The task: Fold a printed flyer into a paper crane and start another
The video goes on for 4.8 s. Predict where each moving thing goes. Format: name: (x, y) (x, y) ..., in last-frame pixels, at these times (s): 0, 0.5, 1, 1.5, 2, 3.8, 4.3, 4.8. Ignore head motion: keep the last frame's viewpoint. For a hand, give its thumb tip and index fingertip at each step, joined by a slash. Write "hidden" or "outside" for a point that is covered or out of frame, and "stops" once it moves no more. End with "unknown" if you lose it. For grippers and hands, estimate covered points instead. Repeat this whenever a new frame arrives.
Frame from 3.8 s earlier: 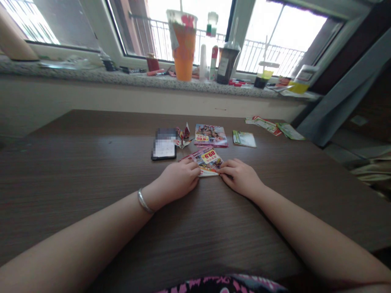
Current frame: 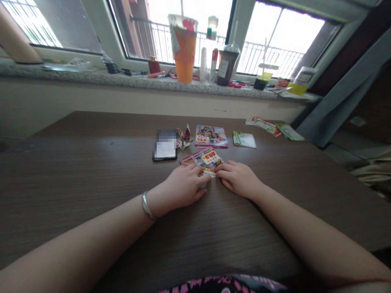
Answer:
left hand: (205, 190)/(207, 181) (204, 191)/(205, 182) (205, 191)/(208, 181) (207, 190)/(210, 181) (207, 190)/(210, 181) (193, 178)/(203, 179) (182, 177)/(195, 185) (184, 178)/(193, 185)
right hand: (221, 178)/(216, 178) (226, 178)/(222, 178) (233, 175)/(232, 177) (238, 175)/(237, 177) (242, 173)/(242, 176) (223, 181)/(214, 179) (224, 181)/(216, 179) (230, 179)/(222, 180)

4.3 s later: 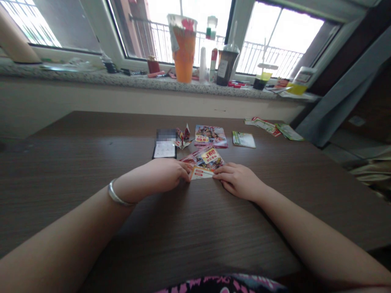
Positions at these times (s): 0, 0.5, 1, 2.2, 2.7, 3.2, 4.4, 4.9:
colorful printed flyer folded into a triangle: (205, 163) (205, 163) (205, 164) (212, 173) (210, 175) (209, 175) (207, 171) (210, 169)
right hand: (222, 181)/(213, 179) (228, 179)/(219, 180) (236, 174)/(231, 179) (226, 177)/(218, 173) (225, 180)/(217, 174) (225, 183)/(219, 178) (222, 180)/(221, 182) (219, 182)/(222, 183)

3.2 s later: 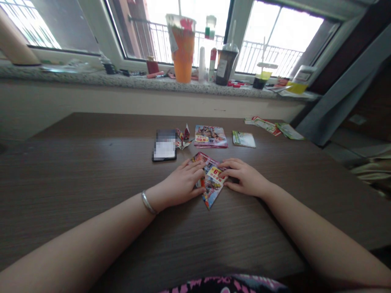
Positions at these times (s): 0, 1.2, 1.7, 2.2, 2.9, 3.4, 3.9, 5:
colorful printed flyer folded into a triangle: (210, 176) (208, 172) (211, 170) (213, 169) (217, 169) (222, 171) (223, 170) (226, 170)
left hand: (206, 190)/(206, 178) (212, 201)/(209, 178) (208, 192)/(212, 175) (203, 185)/(211, 175) (200, 182)/(209, 175) (202, 190)/(212, 172) (206, 196)/(216, 176) (205, 195)/(219, 183)
right hand: (226, 184)/(220, 179) (222, 181)/(222, 183) (220, 183)/(223, 184) (223, 186)/(220, 184) (225, 180)/(226, 181) (227, 169)/(229, 174) (229, 168)/(231, 171) (232, 168)/(232, 170)

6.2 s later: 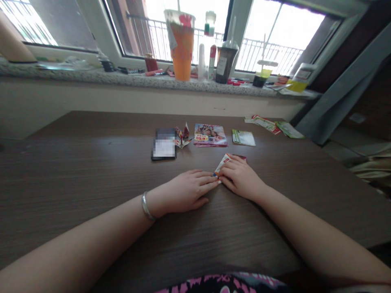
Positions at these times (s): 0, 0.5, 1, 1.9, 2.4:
left hand: (208, 200)/(223, 184) (207, 197)/(219, 186) (207, 194)/(215, 186) (207, 192)/(211, 188) (208, 192)/(211, 189)

